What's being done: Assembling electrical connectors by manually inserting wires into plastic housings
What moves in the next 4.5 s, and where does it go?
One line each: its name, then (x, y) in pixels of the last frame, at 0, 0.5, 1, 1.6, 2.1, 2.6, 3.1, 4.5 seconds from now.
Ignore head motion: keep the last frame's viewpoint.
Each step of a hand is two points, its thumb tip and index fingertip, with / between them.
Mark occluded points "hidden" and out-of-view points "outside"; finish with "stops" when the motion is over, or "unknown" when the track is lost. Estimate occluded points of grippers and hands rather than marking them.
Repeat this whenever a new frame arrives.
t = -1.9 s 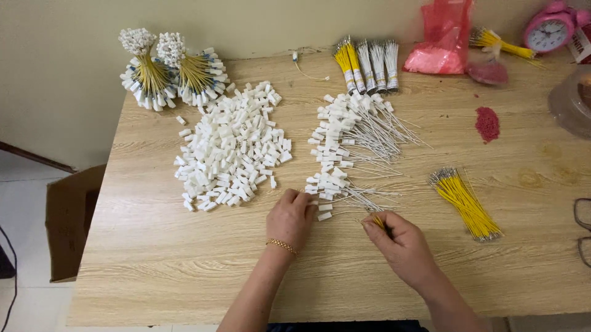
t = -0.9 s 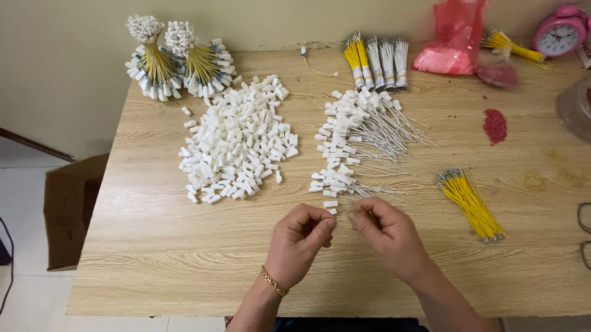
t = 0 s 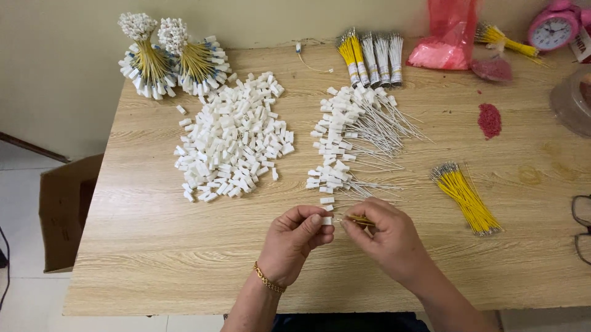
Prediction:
small bunch of yellow wires: (360, 220) (355, 223) (345, 227) (405, 186) (393, 199) (387, 200) (377, 208) (376, 219)
white connector with wire: (327, 220) (328, 225) (328, 229) (331, 245) stops
white connector with wire: hidden hidden hidden hidden (342, 174) (348, 189) (347, 205) (343, 219)
left hand: (318, 219)/(322, 215) (321, 224)/(324, 219) (324, 227)/(325, 223) (320, 210)/(314, 209) (348, 176)/(342, 171) (353, 192)/(355, 187) (349, 211)/(349, 210) (338, 216)/(340, 216)
right hand: (346, 224)/(346, 222) (344, 226)/(342, 228) (342, 233)/(343, 230) (400, 193)/(393, 183) (382, 201)/(378, 198) (376, 198)/(368, 197) (362, 209)/(358, 203) (360, 223)/(363, 226)

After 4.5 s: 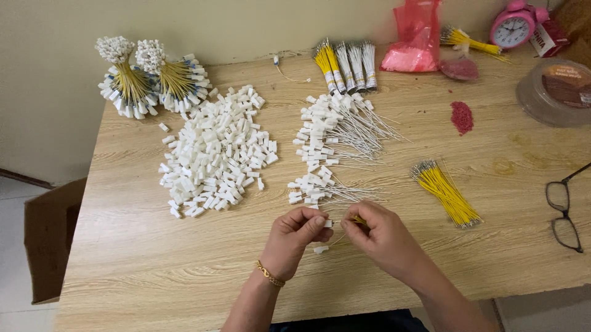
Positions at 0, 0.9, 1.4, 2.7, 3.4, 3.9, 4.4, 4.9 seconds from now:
small bunch of yellow wires: (358, 220) (349, 222) (349, 225) (348, 223) (346, 224) (349, 224) (352, 230) (352, 230)
white connector with wire: (328, 223) (326, 225) (320, 235) (321, 219) (325, 224) (328, 230) (325, 228) (322, 228)
left hand: (323, 221)/(325, 220) (321, 221)/(323, 223) (320, 237)/(321, 237) (318, 225)/(321, 217) (321, 225)/(323, 222) (321, 228)/(322, 227) (320, 229)/(323, 227) (315, 229)/(315, 221)
right hand: (344, 226)/(346, 228) (338, 227)/(340, 228) (344, 230)/(340, 233) (337, 226)/(331, 220) (337, 227)/(334, 230) (340, 224)/(336, 227) (338, 232)/(335, 229) (342, 234)/(342, 231)

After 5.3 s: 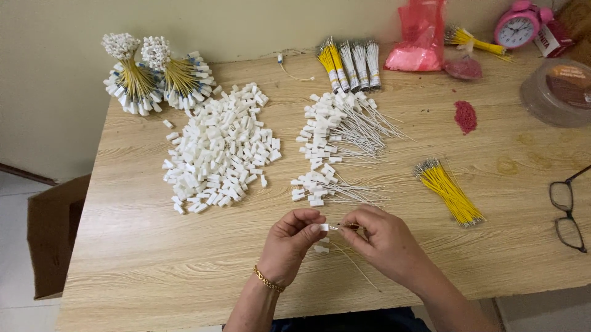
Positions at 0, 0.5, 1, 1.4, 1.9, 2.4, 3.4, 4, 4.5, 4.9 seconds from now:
small bunch of yellow wires: (353, 227) (353, 222) (349, 226) (347, 224) (369, 209) (371, 211) (355, 223) stops
white connector with wire: (324, 227) (328, 229) (327, 228) (329, 228) (324, 237) (323, 241) (323, 241) (323, 241) hidden hidden
white connector with wire: hidden hidden hidden hidden hidden (327, 190) (329, 219) (323, 221) stops
left hand: (320, 228)/(316, 217) (324, 231)/(321, 218) (321, 229)/(317, 220) (324, 230)/(320, 224) (317, 227)/(318, 222) (325, 196)/(324, 186) (326, 223)/(327, 221) (318, 222)/(318, 212) (318, 223)/(320, 217) (315, 221)/(319, 217)
right hand: (342, 232)/(345, 232) (342, 228)/(346, 233) (339, 230)/(341, 232) (337, 229)/(343, 232) (361, 208)/(353, 208) (359, 214)/(355, 213) (344, 225)/(338, 218) (341, 226)/(340, 223) (341, 229)/(340, 226) (343, 226)/(342, 228)

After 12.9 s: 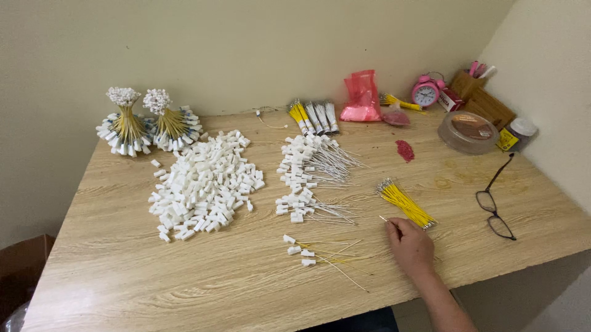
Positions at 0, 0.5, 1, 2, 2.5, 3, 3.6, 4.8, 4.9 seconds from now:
blue-and-white connector with yellow and white wires: (384, 219) (388, 218) (390, 215) (336, 223) (329, 221) (331, 221) (329, 230) (317, 247) (317, 248)
right hand: (390, 226)/(390, 223) (394, 223)/(393, 221) (395, 218)/(395, 216) (349, 219)/(343, 212) (359, 210)/(353, 213) (357, 213)/(353, 212) (337, 225)/(335, 228) (321, 251)/(319, 253) (321, 251)/(318, 252)

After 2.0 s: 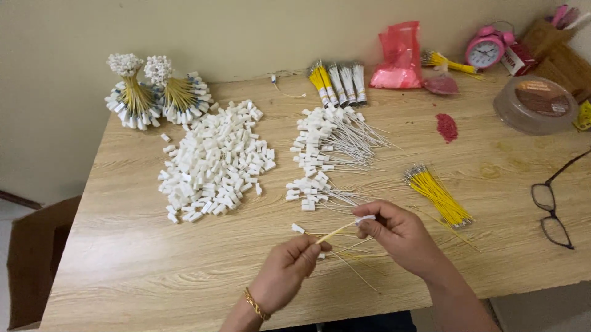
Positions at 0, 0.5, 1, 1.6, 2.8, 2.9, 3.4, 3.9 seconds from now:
blue-and-white connector with yellow and white wires: (346, 227) (339, 222) (341, 222) (336, 238) (322, 253) (323, 253) (319, 249) (329, 239)
left hand: (318, 247)/(330, 253) (293, 237)/(294, 238) (279, 235)/(272, 213) (326, 241)/(326, 248) (318, 254)/(312, 263) (319, 253)/(313, 262) (309, 255)/(312, 251) unknown
right hand: (363, 223)/(356, 214) (375, 213)/(368, 215) (373, 216)/(368, 214) (346, 233)/(343, 235) (327, 257)/(324, 258) (326, 258)/(323, 258) (326, 247)/(328, 251) (334, 239)/(338, 244)

